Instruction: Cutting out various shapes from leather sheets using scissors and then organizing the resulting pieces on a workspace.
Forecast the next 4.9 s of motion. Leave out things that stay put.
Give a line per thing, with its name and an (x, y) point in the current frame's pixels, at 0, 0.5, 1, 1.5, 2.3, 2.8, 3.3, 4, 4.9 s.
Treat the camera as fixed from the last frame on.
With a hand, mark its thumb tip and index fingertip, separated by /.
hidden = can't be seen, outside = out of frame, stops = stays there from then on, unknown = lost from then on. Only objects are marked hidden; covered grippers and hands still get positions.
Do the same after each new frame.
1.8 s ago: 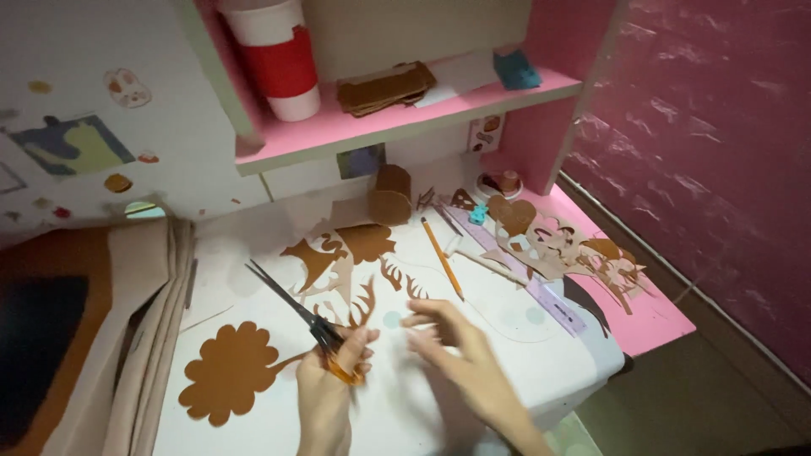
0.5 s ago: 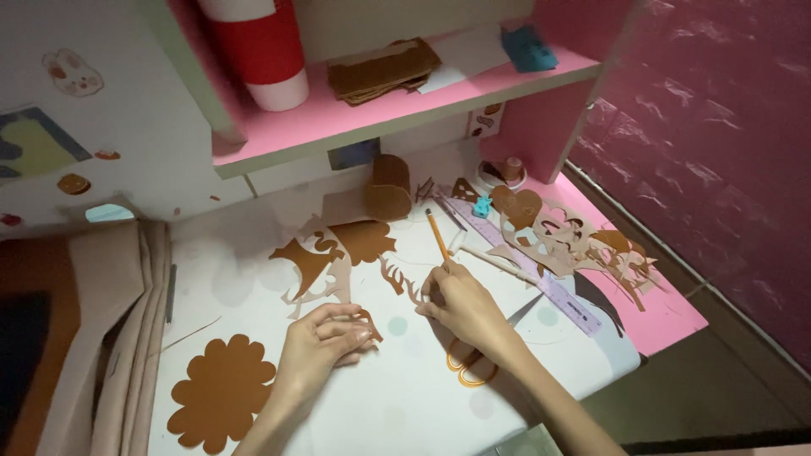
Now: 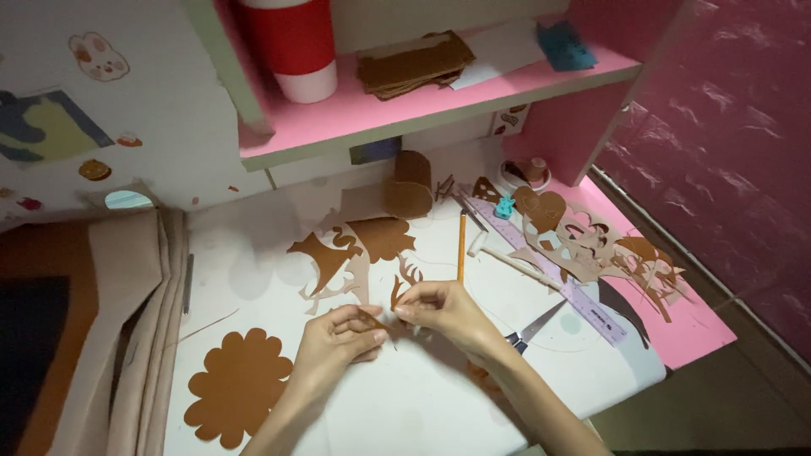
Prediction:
brown leather flower cutout: (237, 386) (237, 386) (250, 387) (242, 385) (236, 385) (233, 387) (240, 385) (241, 386) (320, 383)
brown leather antler cutout: (375, 324) (359, 328) (328, 359) (248, 386) (230, 395) hidden hidden hidden (316, 399)
brown leather antler cutout: (398, 295) (378, 314) (316, 335) (250, 373) (244, 372) hidden hidden hidden (340, 380)
brown leather scrap with curved edges: (319, 258) (319, 258) (319, 258) (319, 258) (319, 258) (319, 258) (319, 258) (316, 236) (325, 240)
narrow tapered leather strip: (301, 396) (301, 396) (301, 396) (301, 396) (301, 396) (301, 396) (316, 372) hidden (362, 286)
left hand: (382, 330)/(377, 315) (374, 335)/(374, 345) (276, 353)/(280, 352) (241, 392)/(226, 395) (242, 405)/(219, 369) (182, 386)/(166, 363) (204, 383)/(209, 375) (203, 380)/(215, 371) (288, 370)/(297, 365)
right hand: (394, 312)/(397, 315) (372, 328)/(376, 334) (309, 346)/(318, 351) (248, 387)/(260, 382) (241, 383)/(242, 353) (262, 335)/(259, 329) (329, 359)/(347, 343) (321, 273)/(323, 272) (350, 340)/(348, 337)

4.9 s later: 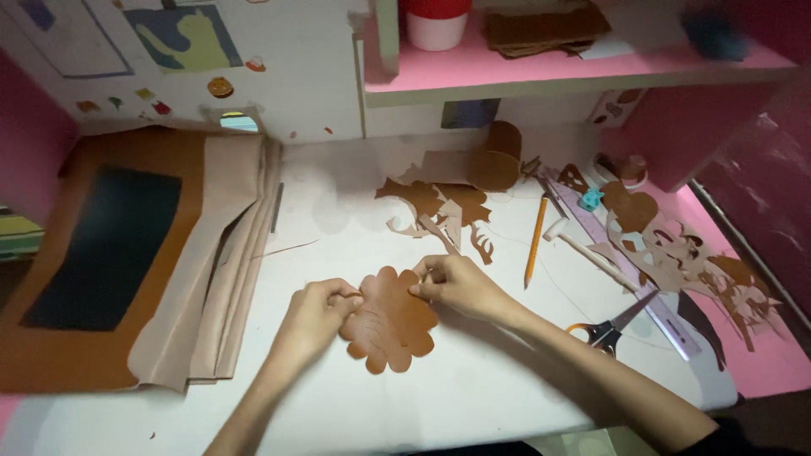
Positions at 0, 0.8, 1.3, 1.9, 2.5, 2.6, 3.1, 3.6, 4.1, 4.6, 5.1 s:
black leather rectangle: (108, 247) (108, 247) (108, 247) (108, 247) (108, 247) (108, 251) (97, 194) (450, 306) (554, 359) (531, 339) (477, 361)
left hand: (353, 304)/(360, 303) (387, 345)/(374, 303) (384, 337)/(375, 307) (393, 338)/(367, 315) (93, 279)/(5, 287) (83, 281)/(1, 290) (51, 269)/(54, 273) (354, 332)/(355, 351) (354, 305)/(360, 317) (443, 383)/(432, 396) (382, 402)/(381, 410)
right hand: (414, 291)/(411, 288) (401, 332)/(390, 316) (403, 335)/(392, 317) (402, 334)/(394, 317) (405, 322)/(393, 311) (406, 320)/(394, 313) (427, 290)/(421, 298) (463, 289)/(487, 251) (558, 331)/(570, 300) (541, 310)/(535, 295) (540, 307)/(539, 313)

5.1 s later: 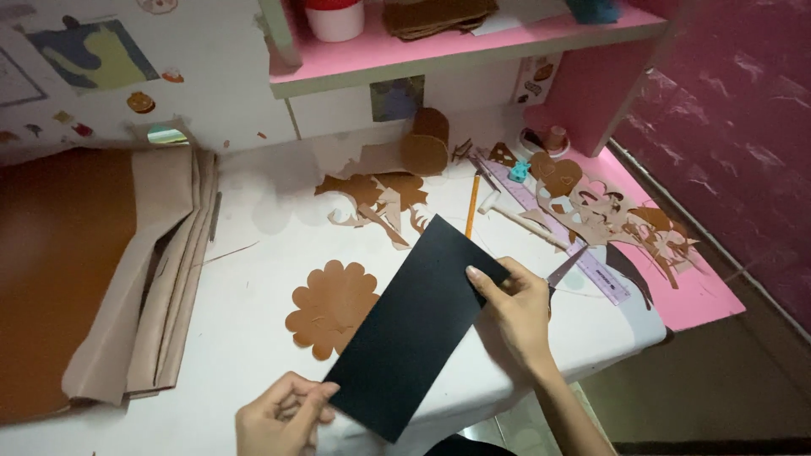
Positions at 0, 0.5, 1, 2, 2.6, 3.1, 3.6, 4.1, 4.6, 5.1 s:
black leather rectangle: (413, 326) (441, 325) (442, 330) (414, 321) stops
left hand: (333, 387)/(333, 395) (292, 357)/(298, 358) (347, 363)/(347, 319) (343, 367)/(333, 316) (321, 352)/(316, 316) (292, 335)/(272, 309) (289, 322)/(282, 288) (307, 319)/(303, 306) (321, 333)/(313, 334) (319, 355)/(333, 323)
right hand: (474, 269)/(474, 276) (494, 255)/(486, 257) (493, 258)/(490, 252) (349, 370)/(347, 355) unknown

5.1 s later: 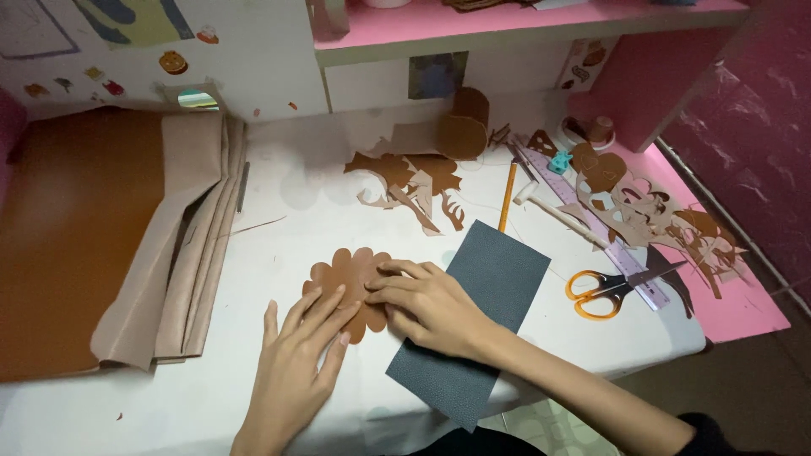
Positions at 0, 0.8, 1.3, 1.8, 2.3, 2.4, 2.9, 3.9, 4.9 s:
left hand: (344, 336)/(359, 305) (336, 333)/(351, 303) (339, 335)/(350, 304) (343, 339)/(350, 306) (330, 333)/(337, 295) (314, 325)/(318, 287) (274, 313)/(279, 306) (286, 316)/(292, 300) (354, 364)/(361, 368)
right hand: (391, 307)/(367, 299) (385, 312)/(362, 295) (388, 316)/(364, 302) (389, 316)/(368, 304) (389, 310)/(367, 300) (400, 297)/(375, 291) (446, 253)/(432, 256) (487, 234)/(470, 237) (544, 171)/(539, 169)

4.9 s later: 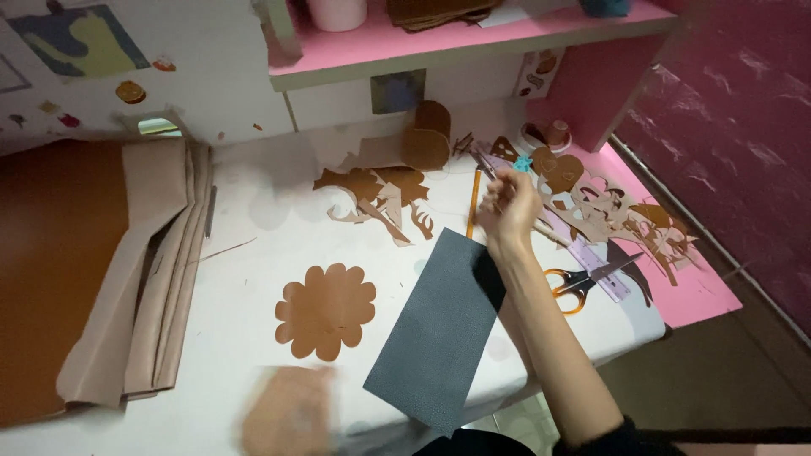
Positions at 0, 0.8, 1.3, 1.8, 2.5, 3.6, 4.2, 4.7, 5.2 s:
brown leather flower cutout: (326, 312) (326, 312) (326, 312) (322, 308) (305, 278) (267, 194) stops
black leather rectangle: (438, 329) (438, 329) (438, 329) (438, 329) (438, 329) (438, 329) (415, 307) (267, 328) (239, 343)
brown leather antler cutout: (422, 220) (422, 220) (415, 215) (418, 214) (419, 201) (444, 200) (400, 207) (277, 226) (441, 242)
brown leather scrap with curved edges: (346, 181) (346, 181) (346, 181) (346, 181) (346, 181) (332, 176) (282, 132) (253, 173) (370, 274)
right hand: (504, 175)/(499, 173) (428, 182)/(430, 177) (416, 228)/(426, 220) (414, 228)/(416, 217) (414, 219)/(413, 208) (437, 209)/(442, 211) (395, 217)/(395, 211) (268, 223)/(274, 222) (431, 249)/(438, 256)

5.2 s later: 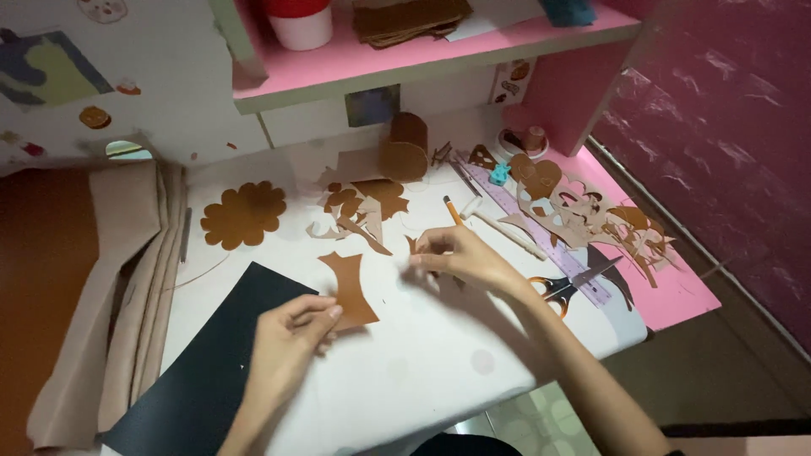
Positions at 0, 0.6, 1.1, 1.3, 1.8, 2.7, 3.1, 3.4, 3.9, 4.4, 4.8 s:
brown leather antler cutout: (417, 257) (363, 310) (363, 306) (360, 306) (359, 307) (365, 306) (361, 302) (350, 309) (348, 303) (342, 314) (342, 316)
brown leather scrap with curved edges: (348, 291) (354, 302) (354, 299) (351, 300) (350, 301) (353, 303) (349, 314) (340, 311) (342, 308) (337, 324) (346, 336)
left hand: (337, 311)/(341, 309) (358, 323)/(364, 318) (368, 333)/(373, 329) (367, 333)/(371, 330) (365, 334)/(366, 329) (357, 332)/(343, 314) (347, 330)/(343, 303) (344, 329)/(348, 309) (348, 326)/(350, 318) (321, 330)/(348, 303) (340, 328)/(345, 322)
right hand: (409, 263)/(416, 269) (354, 308)/(366, 309) (353, 311)/(357, 298) (354, 312)/(362, 309) (354, 314)/(366, 308) (360, 298)/(369, 307) (362, 300)/(369, 309) (349, 303)/(349, 303) (347, 304)/(350, 298) (338, 314)/(346, 311) (340, 317)/(345, 313)

